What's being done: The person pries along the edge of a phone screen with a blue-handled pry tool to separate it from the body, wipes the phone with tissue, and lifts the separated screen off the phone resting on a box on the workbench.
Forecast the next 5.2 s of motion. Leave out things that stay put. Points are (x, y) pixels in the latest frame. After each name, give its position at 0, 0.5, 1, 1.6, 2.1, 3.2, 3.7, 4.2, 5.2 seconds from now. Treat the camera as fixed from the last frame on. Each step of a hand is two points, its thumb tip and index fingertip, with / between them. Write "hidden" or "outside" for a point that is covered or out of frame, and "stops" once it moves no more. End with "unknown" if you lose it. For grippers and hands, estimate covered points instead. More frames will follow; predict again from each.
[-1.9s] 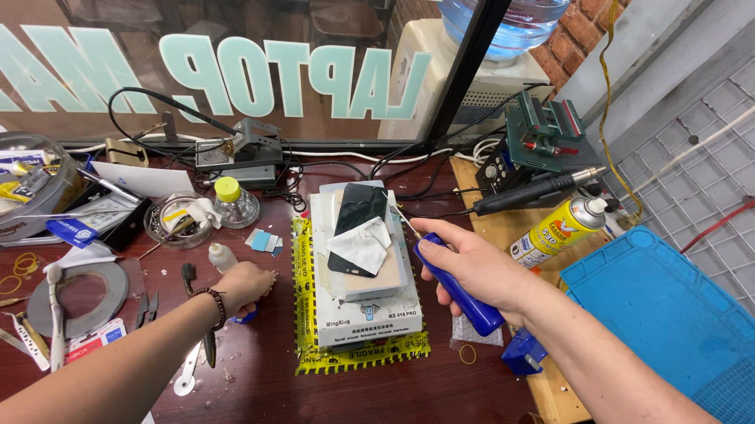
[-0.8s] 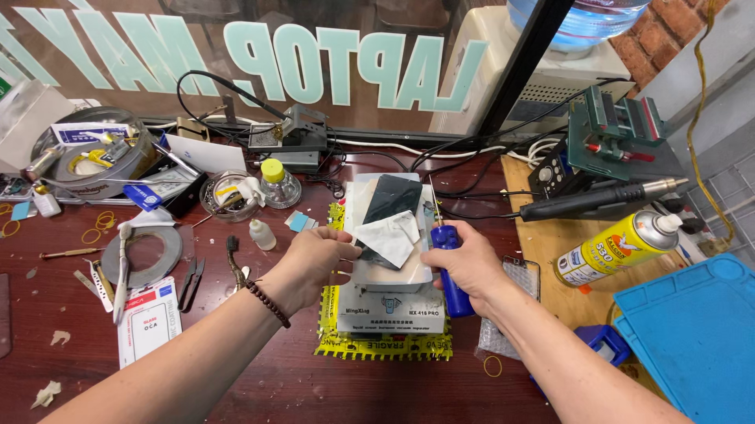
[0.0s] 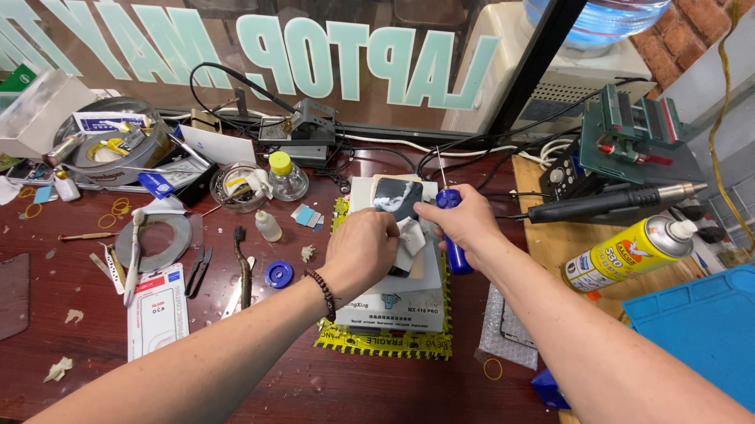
blue-handled pry tool: (454, 231) (463, 225) (445, 224) (455, 240) (492, 262) (454, 240) (456, 238) (457, 238) (453, 230)
crumpled white tissue: (409, 237) (360, 213) (405, 199) (366, 193) (354, 213) (378, 208) stops
left hand: (394, 239)/(394, 238) (339, 211)/(356, 210) (390, 208)/(387, 191) (372, 178)/(363, 176) (354, 205)/(354, 201) (373, 230)/(378, 225) (378, 230)/(377, 232) stops
right hand: (416, 210)/(438, 202) (425, 202)/(446, 190) (408, 205)/(424, 174) (422, 213)/(434, 188) (459, 229)/(454, 204) (433, 244)/(411, 219) (436, 240)/(416, 212) (438, 240)/(419, 211) (437, 234)/(416, 208)

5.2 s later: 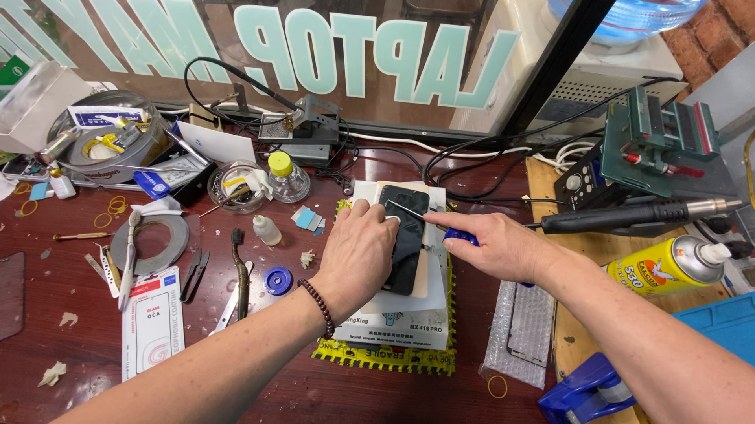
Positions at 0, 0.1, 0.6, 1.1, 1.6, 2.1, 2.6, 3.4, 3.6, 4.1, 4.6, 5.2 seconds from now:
blue-handled pry tool: (465, 241) (464, 240) (457, 240) (456, 232) (473, 226) (496, 277) (442, 299) (406, 274) (402, 278) (449, 317) (538, 311) (535, 321)
left hand: (387, 239)/(387, 241) (387, 241)/(388, 241) (388, 240)/(388, 241) (388, 240)/(389, 241) (388, 232)/(389, 226) (398, 219)/(387, 221) (395, 176)/(406, 179) (406, 146)/(409, 142) (402, 149)/(404, 145) (312, 94)/(314, 102) (313, 251)/(308, 253) (300, 248)/(303, 243)
right hand: (447, 245)/(426, 217) (446, 245)/(428, 217) (442, 247)/(419, 218) (439, 240)/(418, 211) (448, 227)/(427, 193) (468, 236)/(446, 208) (426, 236)/(405, 208) (399, 198)/(382, 229) (399, 206)/(381, 236) (426, 253)/(408, 242) (512, 249)/(496, 247) (511, 265)/(496, 268)

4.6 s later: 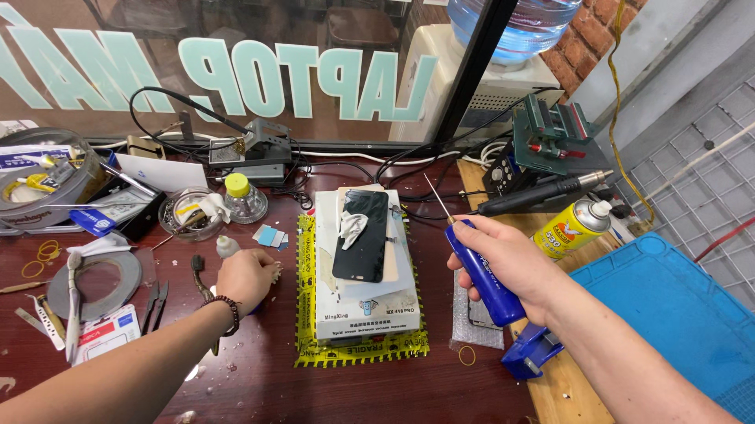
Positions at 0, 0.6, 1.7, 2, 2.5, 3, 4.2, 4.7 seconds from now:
blue-handled pry tool: (484, 272) (483, 282) (431, 250) (428, 247) (410, 240) (409, 238) (430, 241) (401, 229)
crumpled white tissue: (352, 227) (352, 227) (343, 223) (344, 214) hidden hidden hidden hidden
left hand: (278, 266)/(272, 269) (263, 266)/(265, 261) (350, 235)/(340, 225) (340, 222)/(339, 218) (347, 235)/(349, 229) stops
right hand: (457, 226)/(445, 228) (459, 239)/(447, 246) (403, 237)/(393, 212) (398, 240)/(387, 213) (391, 244)/(378, 217) (392, 242)/(375, 216) (411, 240)/(400, 213) (387, 236)/(368, 210)

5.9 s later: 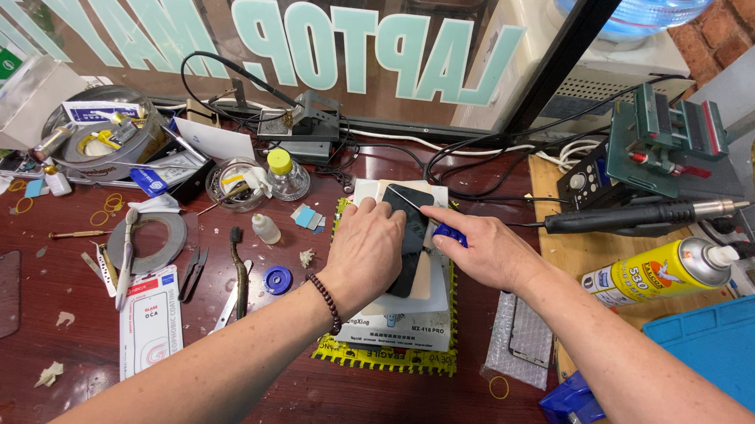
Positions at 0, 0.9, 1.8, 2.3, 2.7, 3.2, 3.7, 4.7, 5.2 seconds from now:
blue-handled pry tool: (455, 240) (471, 239) (472, 243) (517, 285) (485, 330) (316, 310) (262, 293) (462, 386) (465, 328)
left hand: (392, 240)/(393, 232) (392, 234)/(395, 224) (392, 231)/(393, 222) (416, 226)/(393, 231) (397, 183)/(410, 181) (339, 154)/(343, 156) (338, 151)/(341, 146) (302, 251)/(304, 250) (278, 250)/(281, 239)
right hand: (438, 243)/(423, 209) (448, 239)/(434, 201) (447, 239)/(434, 196) (482, 231)/(463, 205) (452, 231)/(417, 222) (342, 211)/(328, 244) (314, 203)/(314, 244) (496, 294)/(488, 308) (486, 259)/(480, 277)

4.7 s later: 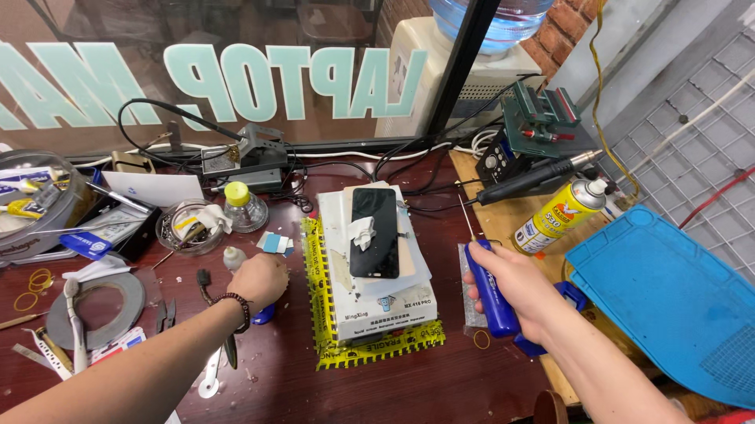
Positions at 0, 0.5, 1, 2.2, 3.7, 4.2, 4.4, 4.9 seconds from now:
blue-handled pry tool: (492, 287) (475, 258) (313, 219) outside stops
crumpled white tissue: (361, 233) (361, 233) (361, 233) (361, 233) (365, 226) (322, 209) (384, 217) (340, 206)
thin white wipe: hidden hidden hidden hidden (286, 244) (275, 222) (256, 216) (341, 233)
left hand: (285, 270)/(284, 269) (257, 276)/(256, 266) (255, 199)/(280, 210) (145, 259)/(144, 257) (289, 242)/(284, 242) (265, 218)/(265, 220) (248, 220)/(244, 217) (334, 208)/(333, 208)
right hand: (474, 247)/(469, 262) (457, 225)/(454, 243) (289, 196)/(286, 200) (260, 242)/(264, 231) (371, 224)/(388, 210) (340, 209)/(344, 211) (388, 207)/(391, 206) (339, 214)/(332, 199)

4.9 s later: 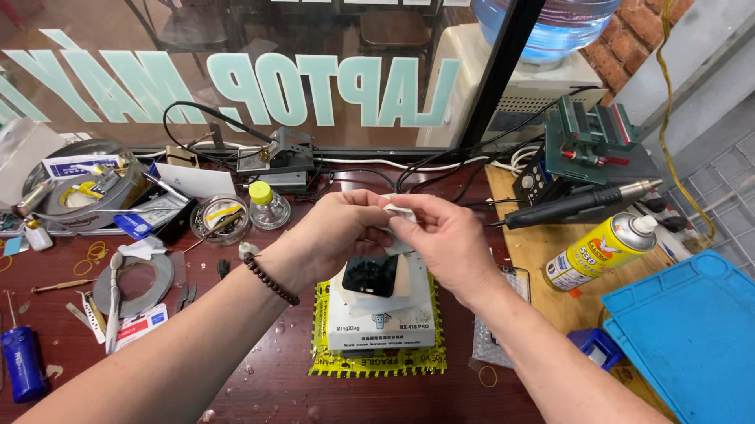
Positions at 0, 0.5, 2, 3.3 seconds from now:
black phone screen: (372, 266) (378, 253) (368, 155) (379, 243)
crumpled white tissue: (400, 213) (469, 298) hidden (433, 251)
thin white wipe: (398, 243) (471, 258) (471, 258) hidden
left hand: (392, 213)/(391, 213) (397, 217)/(400, 175) (359, 159)/(362, 146) (364, 265)/(357, 259)
right hand: (397, 221)/(391, 203) (469, 286)/(453, 283) (409, 168)/(406, 151) (427, 232)/(431, 232)

